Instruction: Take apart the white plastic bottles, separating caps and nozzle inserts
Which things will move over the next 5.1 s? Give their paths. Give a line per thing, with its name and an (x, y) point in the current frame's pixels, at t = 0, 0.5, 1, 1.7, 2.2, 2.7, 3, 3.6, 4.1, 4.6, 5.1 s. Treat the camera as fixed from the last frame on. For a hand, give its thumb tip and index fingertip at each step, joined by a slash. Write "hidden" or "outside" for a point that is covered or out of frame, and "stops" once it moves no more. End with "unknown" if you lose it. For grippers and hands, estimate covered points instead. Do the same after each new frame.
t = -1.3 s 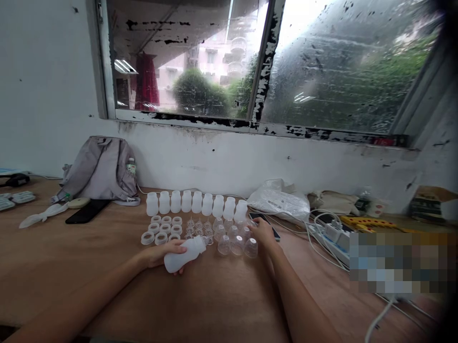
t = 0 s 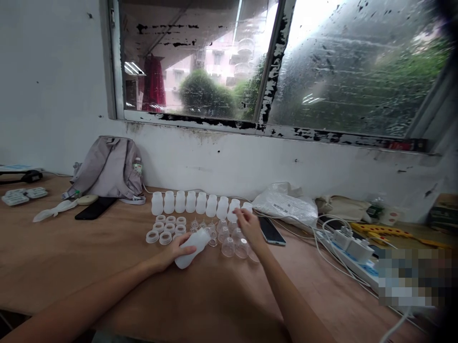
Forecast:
white plastic bottle: (190, 250) (196, 254) (186, 254) (184, 250) (182, 236) (143, 208) (146, 207) stops
white screw collar ring: (205, 235) (207, 241) (205, 241) (203, 236) (212, 226) (197, 256) (198, 260) (196, 259) (190, 249) (189, 249) (161, 227)
clear nozzle insert: (210, 231) (214, 234) (212, 235) (211, 232) (218, 225) (198, 250) (198, 253) (197, 253) (194, 246) (194, 246) (215, 230)
left hand: (197, 247)/(200, 241) (204, 253)/(202, 249) (188, 235)/(196, 263) (188, 233)/(195, 257) (181, 222)/(191, 234) (151, 208)/(145, 205) (153, 210)/(145, 203) (175, 228)/(179, 222) (195, 254)/(197, 241) (192, 256)/(196, 239) (163, 231)/(165, 227)
right hand: (235, 211)/(232, 216) (204, 229)/(209, 241) (202, 232)/(204, 238) (214, 221)/(216, 231) (222, 216)/(221, 221) (200, 241)/(198, 245) (197, 245)/(201, 247) (195, 249)/(197, 247) (199, 248)/(193, 245) (201, 252)/(192, 246) (217, 233)/(213, 229)

